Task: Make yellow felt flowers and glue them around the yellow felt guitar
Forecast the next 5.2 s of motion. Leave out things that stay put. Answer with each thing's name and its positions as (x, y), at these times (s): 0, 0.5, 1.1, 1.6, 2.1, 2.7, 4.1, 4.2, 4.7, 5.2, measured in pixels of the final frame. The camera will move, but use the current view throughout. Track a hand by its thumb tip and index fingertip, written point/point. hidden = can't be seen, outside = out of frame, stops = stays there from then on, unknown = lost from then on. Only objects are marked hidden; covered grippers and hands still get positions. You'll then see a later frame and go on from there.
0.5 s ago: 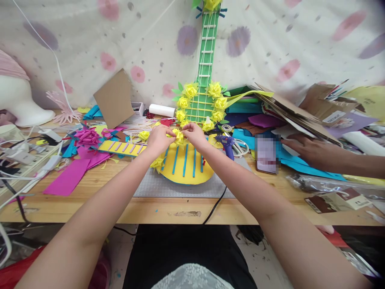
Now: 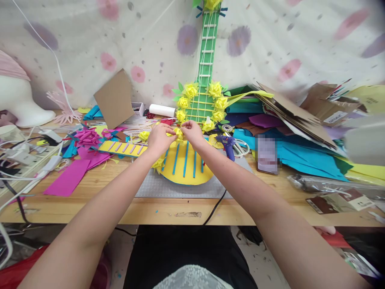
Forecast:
purple hot glue gun: (227, 143) (227, 143) (227, 143) (227, 142) (236, 138) (233, 132) (196, 127) stops
yellow felt flower: (179, 134) (176, 131) (150, 124) (154, 133) (152, 132) (157, 132) (166, 132) (166, 132) stops
left hand: (176, 136)/(176, 135) (174, 134)/(173, 133) (148, 128)/(146, 128) (151, 135)/(148, 134) (148, 134)/(147, 133) (155, 135)/(154, 134) (162, 135)/(165, 128) (162, 135)/(165, 128) (161, 136)/(165, 129) (159, 134)/(163, 127)
right hand: (182, 129)/(182, 126) (178, 125)/(180, 122) (240, 129)/(237, 130) (220, 148)/(225, 146) (231, 140)/(230, 144) (226, 132)/(225, 139) (190, 130)/(196, 141) stops

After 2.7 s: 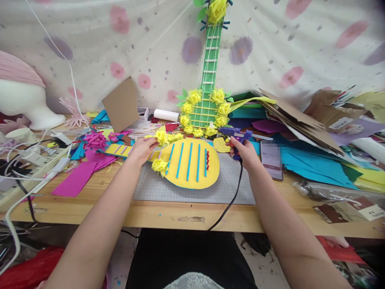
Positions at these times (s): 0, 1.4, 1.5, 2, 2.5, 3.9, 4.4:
purple hot glue gun: (236, 136) (200, 132) (199, 131) (197, 131) (198, 132) (199, 132) (201, 130)
yellow felt flower: (161, 136) (170, 136) (170, 136) (169, 137) (168, 134) (170, 135) (172, 136)
left hand: (159, 139)/(158, 137) (166, 139)/(170, 132) (166, 139)/(170, 132) (165, 140)/(169, 133) (163, 138)/(167, 131) (167, 138)/(170, 132) (167, 139)/(171, 133)
right hand: (230, 137)/(229, 144) (194, 135)/(199, 145) (193, 134)/(199, 144) (191, 135)/(198, 144) (192, 136)/(200, 144) (194, 136)/(203, 144) (196, 134)/(202, 144)

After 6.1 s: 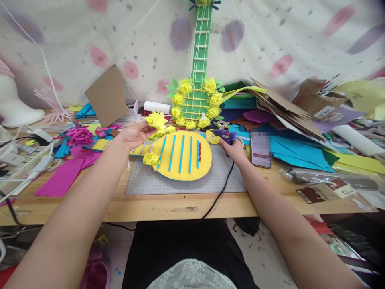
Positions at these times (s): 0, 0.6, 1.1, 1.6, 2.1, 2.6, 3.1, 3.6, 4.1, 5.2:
yellow felt guitar: (174, 155) (174, 155) (171, 149) (172, 145) stops
yellow felt flower: (156, 121) (152, 120) (145, 119) (165, 148) (168, 161) stops
left hand: (151, 123)/(154, 115) (146, 121)/(150, 117) (140, 121)/(145, 117) (160, 147)/(161, 147) (164, 155)/(164, 159) stops
right hand: (219, 139)/(222, 141) (220, 152)/(226, 155) (201, 143)/(201, 146) (202, 137)/(198, 141) (202, 139)/(199, 143) stops

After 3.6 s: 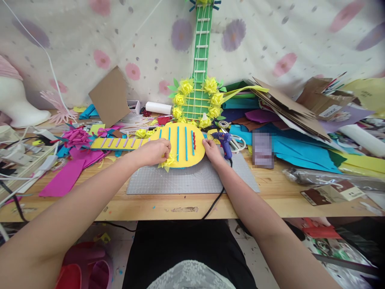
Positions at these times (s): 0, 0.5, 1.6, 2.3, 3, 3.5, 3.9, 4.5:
left hand: (164, 157)/(164, 161) (165, 157)/(165, 161) (166, 157)/(166, 161) (166, 158)/(166, 162) (142, 132)/(143, 129) (154, 129)/(155, 129) (165, 123)/(167, 122) (168, 125)/(169, 124)
right hand: (203, 140)/(202, 143) (202, 140)/(201, 143) (203, 140)/(203, 143) (203, 140)/(202, 144) (203, 140)/(199, 141) (201, 149)/(201, 144) (202, 146)/(204, 146) (204, 145)/(205, 145)

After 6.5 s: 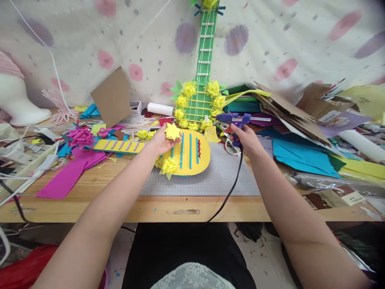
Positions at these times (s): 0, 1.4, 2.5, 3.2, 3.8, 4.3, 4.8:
purple hot glue gun: (236, 121) (198, 124) (195, 127) (196, 125) (195, 125) (203, 126) (236, 132)
yellow felt flower: (172, 132) (172, 133) (170, 133) (171, 133) (171, 132) (173, 132) (184, 142)
left hand: (166, 122)/(177, 126) (166, 123)/(178, 127) (166, 123)/(177, 126) (166, 123)/(176, 126) (166, 122)/(176, 125) (168, 122)/(180, 126) (189, 135)/(192, 135)
right hand: (229, 124)/(230, 129) (193, 130)/(201, 134) (191, 132)/(196, 138) (190, 133)/(198, 135) (190, 133)/(197, 135) (199, 130)/(201, 138) (232, 132)/(229, 138)

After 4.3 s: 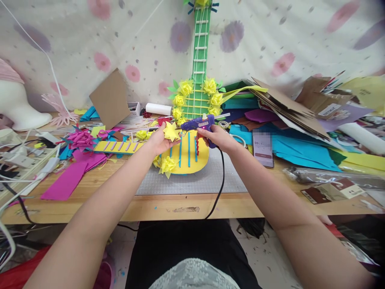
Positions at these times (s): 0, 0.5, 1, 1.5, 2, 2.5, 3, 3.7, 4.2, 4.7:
purple hot glue gun: (200, 124) (233, 130) (230, 132) (231, 133) (231, 134) (230, 134) (229, 134) (230, 134) (211, 124) (184, 125)
yellow felt flower: (171, 132) (182, 141) (188, 166) (187, 165) stops
yellow felt flower: (150, 135) (150, 135) (150, 135) (150, 135) (150, 135) (150, 135) (154, 133) (149, 125) (156, 131) (159, 135)
left hand: (166, 122)/(177, 125) (186, 134)/(190, 134) (192, 176)/(197, 159) (193, 174)/(196, 155) (192, 169)/(192, 166) (189, 155)/(190, 151) (152, 139)/(155, 126) (150, 126)/(147, 119) (151, 124)/(159, 126) (159, 127)/(166, 126)
right hand: (196, 129)/(199, 137) (230, 130)/(227, 136) (226, 133)/(224, 139) (226, 134)/(225, 139) (226, 135)/(224, 140) (226, 135)/(225, 139) (225, 135)/(224, 140) (225, 134)/(224, 139) (206, 128)/(208, 136) (179, 131)/(185, 135)

